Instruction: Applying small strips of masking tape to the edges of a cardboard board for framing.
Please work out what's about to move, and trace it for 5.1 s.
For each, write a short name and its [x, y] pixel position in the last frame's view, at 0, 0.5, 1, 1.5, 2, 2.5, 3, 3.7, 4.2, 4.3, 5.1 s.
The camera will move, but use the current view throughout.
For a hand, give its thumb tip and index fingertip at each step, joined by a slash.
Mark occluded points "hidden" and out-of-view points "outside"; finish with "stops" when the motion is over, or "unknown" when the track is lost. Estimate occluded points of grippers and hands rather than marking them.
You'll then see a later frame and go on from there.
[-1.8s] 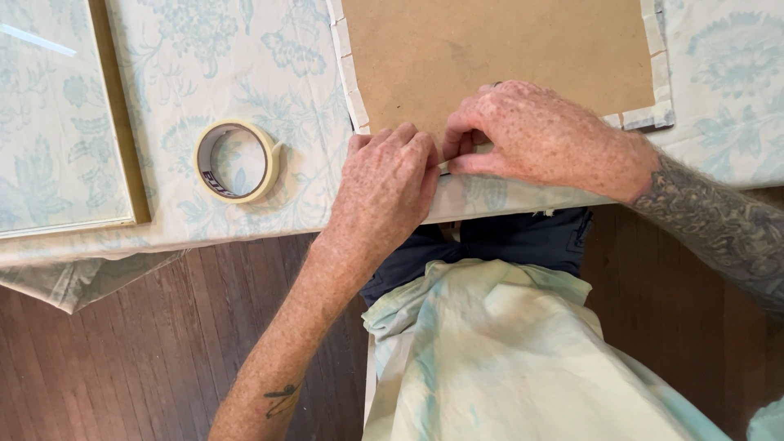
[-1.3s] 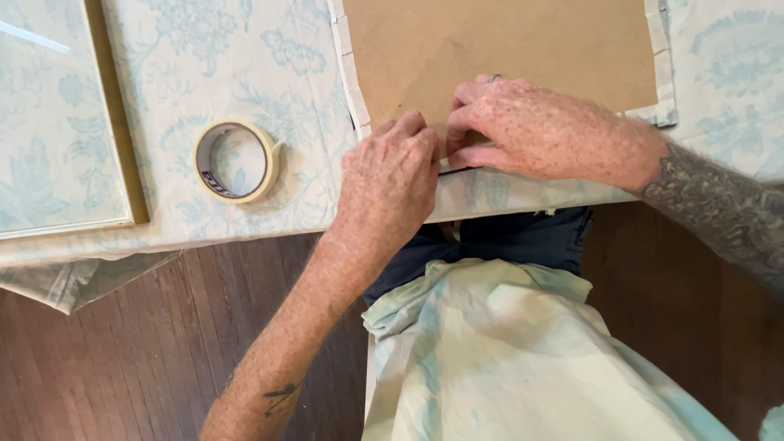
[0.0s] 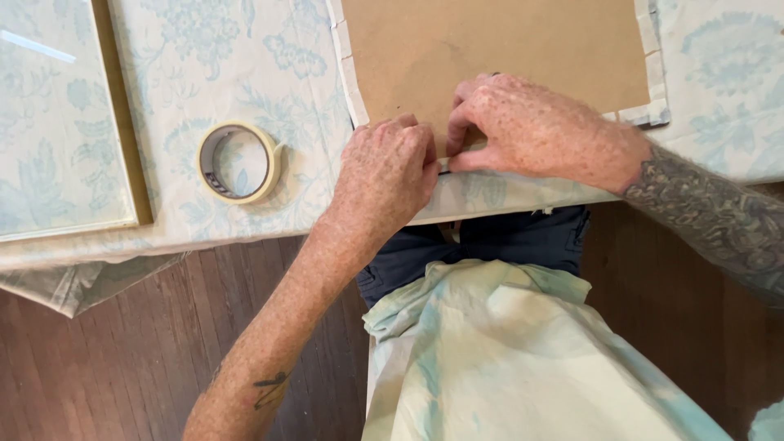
strip of masking tape: [443, 163] [443, 162] [442, 162] [442, 162] [447, 161] [447, 147] stops
left hand: [431, 160]/[422, 162] [435, 164]/[424, 168] [436, 164]/[426, 166] [428, 162]/[424, 170] [437, 163]/[432, 169] [438, 166]/[421, 148] [441, 165]/[421, 159] [420, 171]/[417, 153] [297, 193]/[264, 156] [284, 186]/[275, 160] [301, 154]/[307, 141]
right hand: [452, 166]/[459, 159] [445, 168]/[461, 154] [441, 164]/[461, 157] [446, 164]/[462, 160] [453, 167]/[463, 158] [463, 155]/[462, 129] [459, 161]/[473, 139] [468, 156]/[471, 141] [333, 165]/[296, 104] [297, 165]/[259, 116] [303, 148]/[297, 135]

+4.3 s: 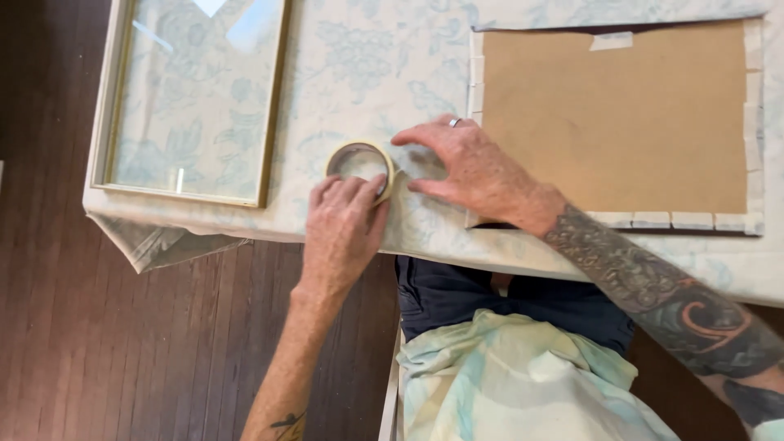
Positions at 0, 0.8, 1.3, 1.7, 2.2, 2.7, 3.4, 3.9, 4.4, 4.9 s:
roll of masking tape: [360, 173] [375, 176] [371, 180] [339, 159] [343, 167] stops
strip of masking tape: hidden hidden [406, 168] [526, 207] [517, 220] [510, 218] [503, 218] stops
left hand: [384, 204]/[384, 180] [419, 180]/[427, 170] [395, 160]/[403, 164] [383, 162]/[381, 121] [522, 235]/[520, 205] [505, 215]/[509, 208] [495, 215]/[496, 215] [492, 215]/[493, 214] [497, 223]/[490, 214] [487, 222]/[491, 207]
right hand: [409, 188]/[392, 141] [425, 176]/[423, 164] [413, 167]/[410, 167] [538, 224]/[524, 205] [526, 228]/[521, 215] [515, 214]/[513, 212] [509, 223]/[512, 204] [508, 224]/[509, 202] [497, 226]/[507, 205] [508, 231]/[523, 209]

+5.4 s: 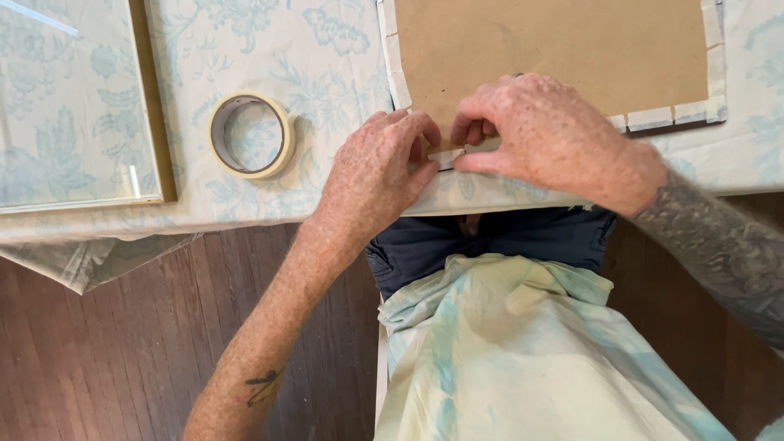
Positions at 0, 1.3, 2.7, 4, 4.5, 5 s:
left hand: [430, 163]/[430, 149] [437, 162]/[431, 169] [419, 153]/[419, 154] [431, 160]/[432, 145] [429, 157]/[430, 149] [449, 160]/[432, 131]
right hand: [453, 170]/[462, 144] [465, 169]/[467, 160] [443, 166]/[452, 156] [440, 161]/[471, 159] [440, 165]/[470, 157] [453, 165]/[477, 152]

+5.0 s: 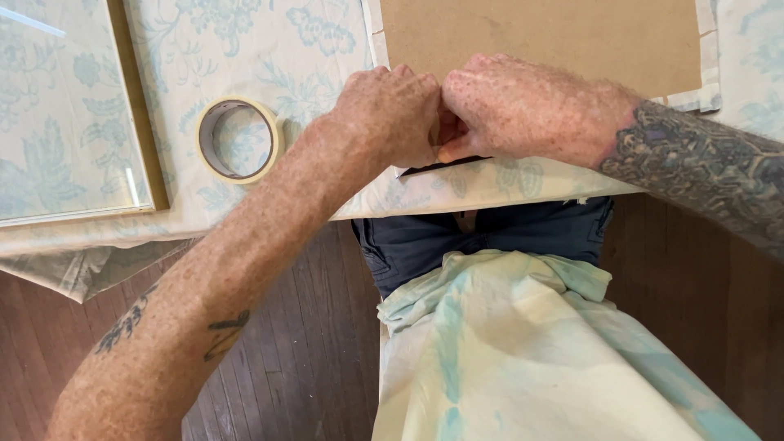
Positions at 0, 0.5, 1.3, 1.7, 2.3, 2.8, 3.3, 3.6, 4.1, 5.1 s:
roll of masking tape: [239, 140] [239, 140] [239, 140] [239, 140] [239, 140] [234, 131] [256, 143] [281, 156] [289, 155] [229, 132]
small scrap of masking tape: hidden hidden hidden hidden hidden hidden hidden hidden [339, 134] [451, 119]
left hand: [441, 151]/[423, 122] [422, 164]/[405, 128] [415, 137]/[411, 136] [436, 206]/[421, 160] [425, 195]/[398, 144] [269, 162]/[250, 121] [296, 169]/[285, 110] [327, 166]/[336, 131] [336, 143]/[338, 140] [289, 126]/[276, 98]
right hand: [444, 156]/[469, 142] [458, 145]/[459, 121] [482, 133]/[482, 125] [504, 168]/[478, 135] [486, 135]/[464, 119] [287, 142]/[246, 83] [299, 130]/[294, 109] [355, 136]/[344, 122] [345, 148]/[342, 129] [467, 157]/[467, 119]

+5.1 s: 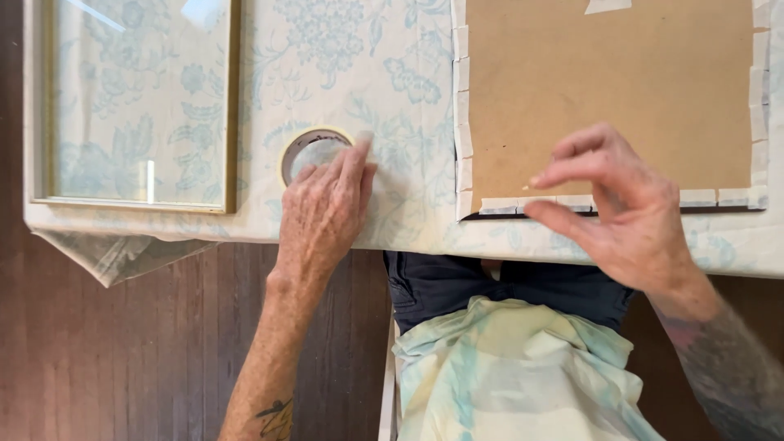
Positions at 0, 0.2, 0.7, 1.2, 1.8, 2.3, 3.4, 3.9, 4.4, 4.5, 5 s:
small scrap of masking tape: [527, 186] [523, 218] [504, 229] [507, 227] [496, 235] [492, 209] [458, 196] [466, 204] [473, 181] [489, 191] [468, 226]
left hand: [370, 164]/[365, 138] [373, 170]/[366, 131] [460, 220]/[452, 222] [463, 215]/[452, 225] [462, 217]/[450, 221] [457, 212]/[449, 222] [420, 226]/[428, 209] [446, 227]/[444, 208] [457, 223]/[459, 203] [460, 232]/[459, 195] [467, 229]/[463, 202]
right hand: [534, 220]/[544, 190] [529, 235]/[531, 218] [508, 240]/[512, 228] [511, 240]/[517, 227] [503, 234]/[505, 232] [496, 230]/[499, 209] [469, 224]/[465, 195] [472, 218]/[479, 203] [467, 232]/[482, 181] [488, 235]/[500, 191] [479, 232]/[477, 223]

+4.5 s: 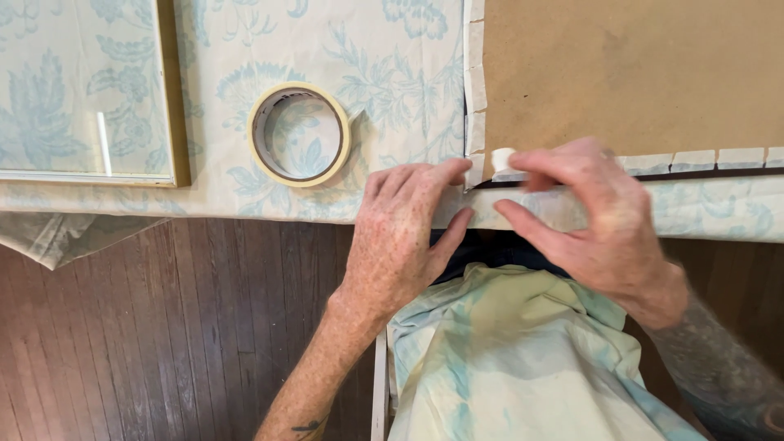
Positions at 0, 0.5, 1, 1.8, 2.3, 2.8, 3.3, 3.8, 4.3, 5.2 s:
small scrap of masking tape: [502, 159] [475, 201] [482, 194] [476, 202] [474, 196] [472, 196] [474, 194] [477, 189] [480, 183] [480, 163]
left hand: [465, 208]/[466, 165] [474, 205]/[471, 174] [461, 206]/[474, 204] [482, 213]/[462, 220] [473, 205]/[462, 204] [474, 201]/[457, 208] [476, 198]/[458, 200] [477, 189]/[471, 175] [466, 184]/[466, 178] [473, 171]/[471, 171]
right hand: [497, 211]/[517, 160] [487, 209]/[485, 197] [491, 204]/[489, 196] [489, 209]/[488, 201] [484, 202]/[484, 199] [486, 200]/[485, 194] [489, 197]/[486, 189] [490, 193]/[486, 185] [488, 188]/[488, 183] [485, 172]/[489, 159]

